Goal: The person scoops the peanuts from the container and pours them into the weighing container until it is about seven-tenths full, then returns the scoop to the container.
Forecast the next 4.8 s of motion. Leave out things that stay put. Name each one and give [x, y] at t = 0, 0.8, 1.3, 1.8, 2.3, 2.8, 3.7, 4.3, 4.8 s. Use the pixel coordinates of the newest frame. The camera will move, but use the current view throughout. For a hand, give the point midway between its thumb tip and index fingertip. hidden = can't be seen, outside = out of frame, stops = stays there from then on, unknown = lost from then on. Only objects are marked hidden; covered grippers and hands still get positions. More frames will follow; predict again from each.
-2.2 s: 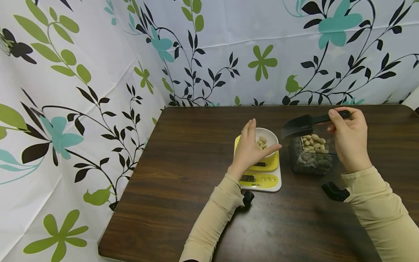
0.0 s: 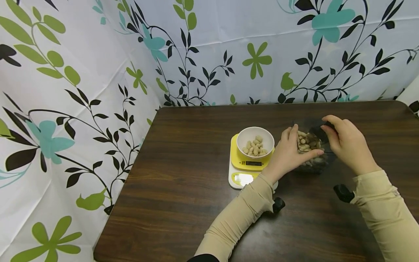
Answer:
black plastic scoop: [321, 131] [322, 130] [323, 134] [320, 135] [316, 138] stops
right hand: [319, 123] [323, 117] [330, 115] [320, 122] [321, 127] [318, 125] [322, 122] [319, 124] [319, 129]

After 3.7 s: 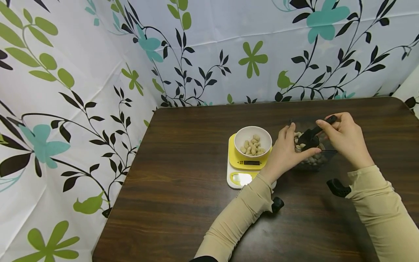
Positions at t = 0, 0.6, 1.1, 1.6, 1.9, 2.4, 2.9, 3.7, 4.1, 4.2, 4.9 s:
black plastic scoop: [314, 133] [312, 135] [312, 136] [313, 137] [312, 137] [313, 135] [313, 136] [316, 134] [321, 137] [323, 137] [324, 136]
right hand: [319, 120] [316, 122] [316, 127] [317, 127] [316, 126] [321, 123] [320, 125] [330, 125] [338, 126] stops

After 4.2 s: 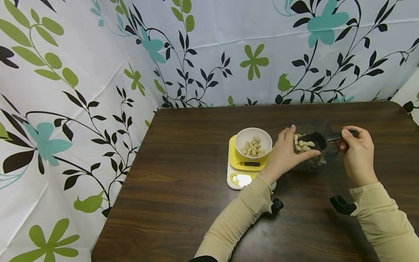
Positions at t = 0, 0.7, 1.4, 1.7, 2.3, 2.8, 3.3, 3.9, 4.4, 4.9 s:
black plastic scoop: [323, 139] [324, 137] [322, 137] [328, 139] [322, 138] [324, 138] [328, 138] [329, 136] [328, 127] [307, 116]
scoopful of peanuts: [304, 144] [304, 143] [304, 144] [307, 144] [305, 143] [306, 144] [307, 140] [309, 138] [307, 131] [287, 120]
right hand: [338, 128] [340, 128] [338, 127] [343, 127] [337, 127] [338, 128] [343, 130] [347, 128] [346, 117] [323, 106]

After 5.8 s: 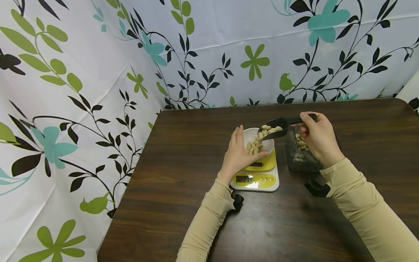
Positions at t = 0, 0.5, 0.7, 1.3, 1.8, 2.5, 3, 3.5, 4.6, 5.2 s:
black plastic scoop: [284, 124] [281, 127] [280, 127] [279, 129] [282, 125] [329, 110] [323, 126] [318, 130] stops
scoopful of peanuts: [268, 132] [268, 135] [261, 140] [255, 145] [255, 145] hidden hidden hidden hidden hidden
left hand: [250, 138] [252, 141] [252, 140] [252, 141] [252, 137] [287, 128] [302, 136] stops
right hand: [299, 113] [292, 114] [289, 114] [288, 115] [297, 109] [348, 93] [327, 112] [323, 121] [319, 122] [324, 121]

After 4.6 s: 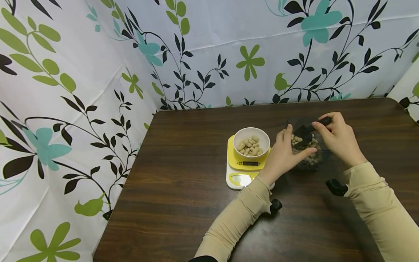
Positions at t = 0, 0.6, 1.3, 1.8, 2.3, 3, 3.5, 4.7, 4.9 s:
black plastic scoop: [309, 130] [309, 131] [310, 133] [309, 132] [311, 134] [319, 137] [322, 138] stops
right hand: [313, 121] [317, 121] [317, 122] [320, 122] [326, 123] [332, 130] [335, 132] [338, 131] [339, 132]

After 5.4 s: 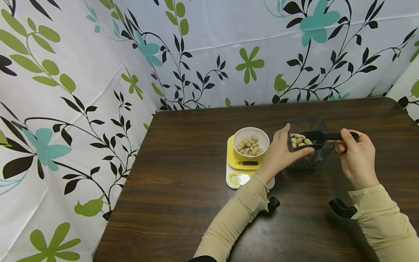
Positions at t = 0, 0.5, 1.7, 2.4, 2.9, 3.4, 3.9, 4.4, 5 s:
black plastic scoop: [321, 138] [323, 137] [327, 130] [298, 121] [284, 125] [281, 126] [281, 126] [299, 111] [321, 121]
scoopful of peanuts: [299, 140] [300, 139] [303, 130] [275, 125] [265, 130] [251, 142] stops
right hand: [337, 131] [337, 132] [345, 124] [314, 114] [299, 114] [292, 115] [295, 113] [323, 97] [318, 107]

